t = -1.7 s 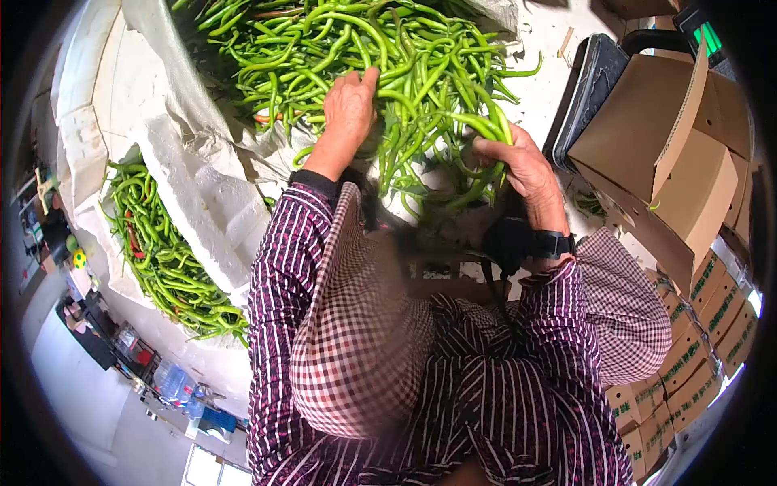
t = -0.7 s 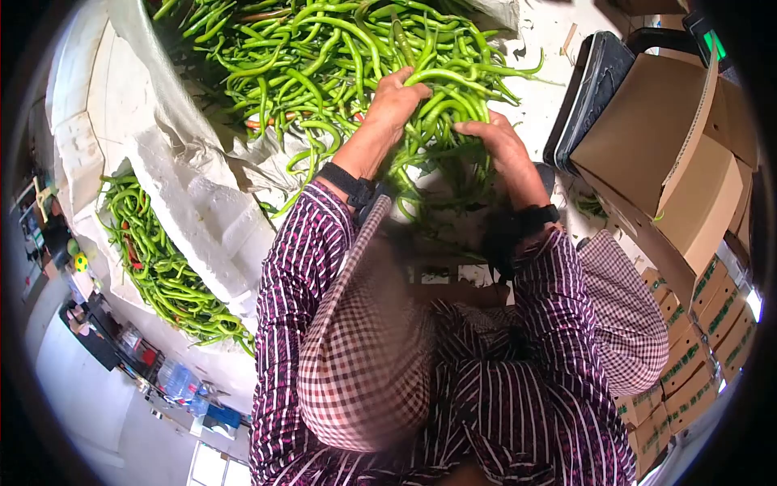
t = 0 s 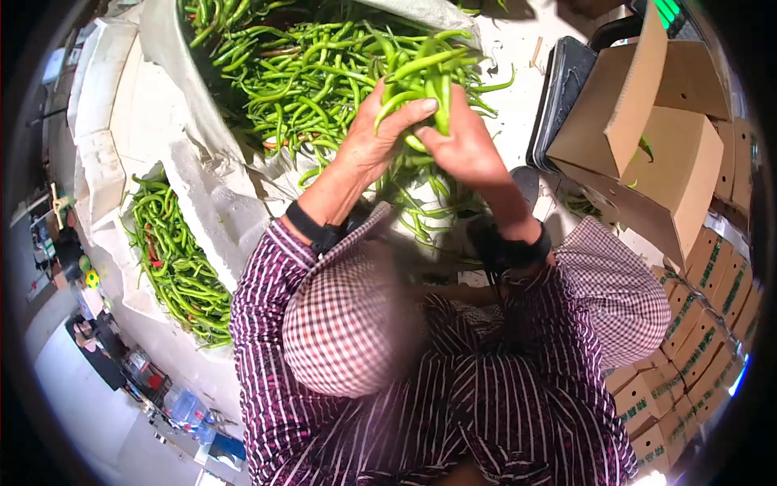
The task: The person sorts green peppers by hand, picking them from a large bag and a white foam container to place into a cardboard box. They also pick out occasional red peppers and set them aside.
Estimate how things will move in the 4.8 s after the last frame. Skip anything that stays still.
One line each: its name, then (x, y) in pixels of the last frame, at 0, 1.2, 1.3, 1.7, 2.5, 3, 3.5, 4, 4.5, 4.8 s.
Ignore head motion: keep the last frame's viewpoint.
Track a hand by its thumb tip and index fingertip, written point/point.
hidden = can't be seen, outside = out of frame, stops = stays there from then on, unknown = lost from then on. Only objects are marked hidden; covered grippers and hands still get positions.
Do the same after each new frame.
large bunch of green peppers: (422, 80) (347, 345) (334, 327) (348, 335) (423, 276) (427, 270) (408, 253) (409, 237) (361, 240) (376, 245)
small bunch of green peppers: hidden hidden hidden hidden hidden (503, 260) (519, 259) (476, 247) (535, 246) (538, 248)
left hand: (433, 104)/(427, 76) (280, 346)/(318, 301) (269, 324)/(310, 277) (287, 335)/(331, 276) (437, 285)/(447, 245) (448, 284)/(445, 239) (415, 254)/(411, 205) (425, 239)/(426, 222) (348, 218)/(350, 206) (361, 226)/(368, 197)
right hand: (423, 129)/(433, 85) (460, 331)/(418, 297) (471, 344)/(420, 298) (500, 288)/(480, 250) (461, 308)/(447, 261) (487, 284)/(469, 247) (520, 258)/(497, 227) (449, 273)/(463, 241) (546, 236)/(518, 210) (560, 240)/(527, 202)

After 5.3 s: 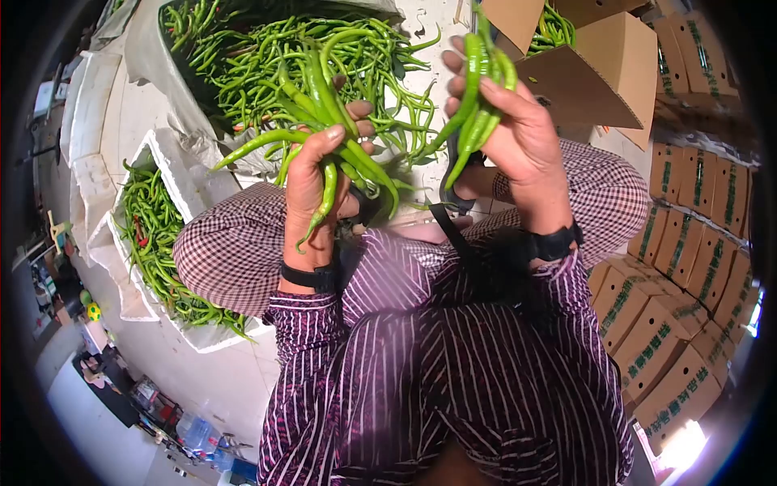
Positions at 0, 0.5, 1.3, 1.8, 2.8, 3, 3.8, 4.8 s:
large bunch of green peppers: (328, 129) (336, 128) (360, 144) (356, 142) (358, 143) (363, 141) (359, 142) (431, 120)
small bunch of green peppers: (478, 97) (634, 20) hidden hidden hidden hidden hidden hidden
small bunch of green peppers: hidden hidden (401, 89) (443, 96) (418, 127) (428, 119) (453, 106) (616, 47)
left hand: (336, 128)/(340, 87) (340, 137)/(358, 95) (369, 136)/(387, 111) (367, 123)/(380, 113) (371, 120)/(381, 104) (366, 119)/(383, 110) (362, 123)/(372, 105) (442, 105)/(440, 101)
right hand: (491, 82)/(464, 44) (644, 23)/(644, 12) (394, 93)/(381, 98) (429, 74)/(418, 78) (426, 116)/(396, 106) (434, 107)/(411, 103) (459, 99)/(425, 68) (632, 35)/(617, 36)

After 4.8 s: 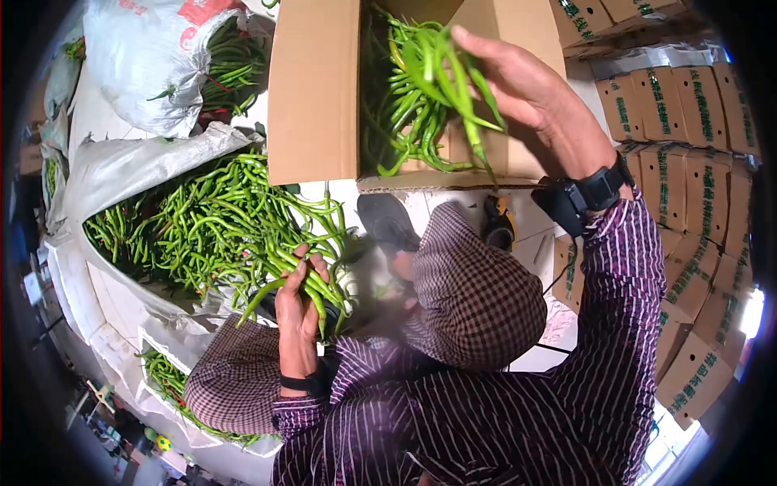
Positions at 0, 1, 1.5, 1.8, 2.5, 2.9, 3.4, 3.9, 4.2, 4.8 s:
large bunch of green peppers: (303, 279) (308, 270) (309, 267) (310, 268) (313, 264) (320, 263) (314, 261) (303, 265) stops
open cardboard box: (419, 85) (405, 112) (404, 115) (407, 119) (426, 118) (410, 115) (391, 112) stops
single thin green pepper: hidden (468, 170) (468, 170) (468, 170) (468, 170) (468, 170) (468, 170) (468, 170) (468, 170) (452, 171)
left hand: (304, 263)/(306, 249) (310, 258)/(311, 250) (310, 256)/(311, 249) (310, 255)/(312, 250) (316, 255)/(319, 243) (323, 254)/(325, 242) (315, 251)/(318, 241) stops
right hand: (462, 38)/(445, 53) (519, 62)/(507, 59) (522, 71)/(505, 66) (527, 77)/(503, 70) (546, 97)/(526, 93) (526, 82)/(517, 75) (420, 82)/(419, 72) (430, 63)/(432, 57) (466, 77)/(485, 80) (486, 162)/(480, 155)

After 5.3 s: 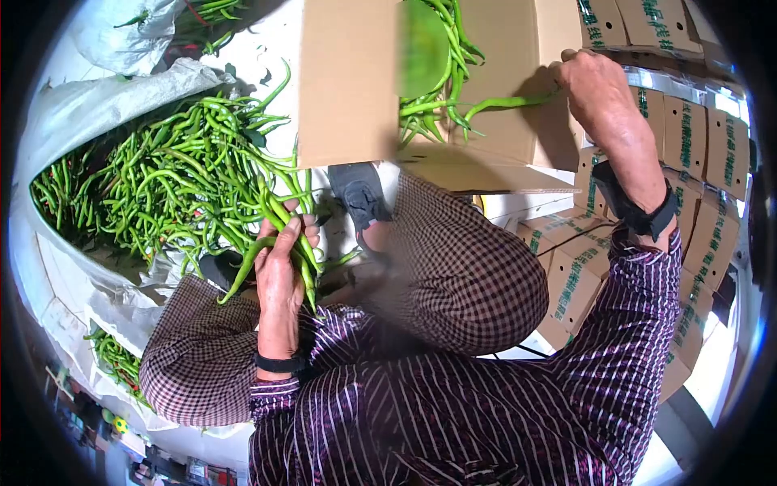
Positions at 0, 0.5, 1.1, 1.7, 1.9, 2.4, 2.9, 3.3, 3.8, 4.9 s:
large bunch of green peppers: (289, 236) (287, 232) (288, 234) (283, 238) (281, 238) (270, 261) (261, 298) (260, 323) (269, 308) hidden
single thin green pepper: (507, 102) (457, 99) hidden hidden hidden hidden hidden hidden hidden hidden
single long green pepper: hidden hidden hidden (512, 25) (547, 44) (467, 172) hidden hidden hidden hidden
left hand: (295, 222)/(294, 204) (293, 222)/(293, 205) (293, 220)/(292, 204) (288, 228)/(287, 210) (288, 231)/(287, 214) (276, 252)/(276, 227) (253, 293)/(261, 248) (234, 311)/(256, 274) (264, 358)/(274, 291) (232, 238)/(229, 225)
right hand: (573, 82)/(561, 76) (483, 81)/(473, 78) (456, 101)/(457, 102) (507, 25)/(513, 35) (542, 19)/(509, 21) (466, 166)/(413, 98) (407, 254)/(399, 150) (285, 338)/(281, 304) (278, 334)/(266, 298) (296, 285)/(294, 279)

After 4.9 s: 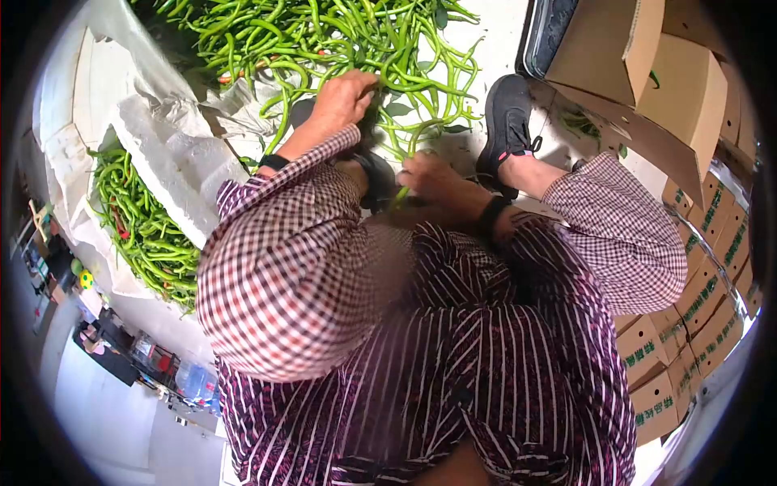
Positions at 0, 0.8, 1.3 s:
single curved green pepper: (402, 192) (392, 53) (357, 9)
left hand: (373, 96)/(377, 81) (384, 52)/(393, 37) (351, 16)/outside
right hand: (413, 183)/(414, 176) (400, 107)/(392, 89) (396, 108)/(383, 89)

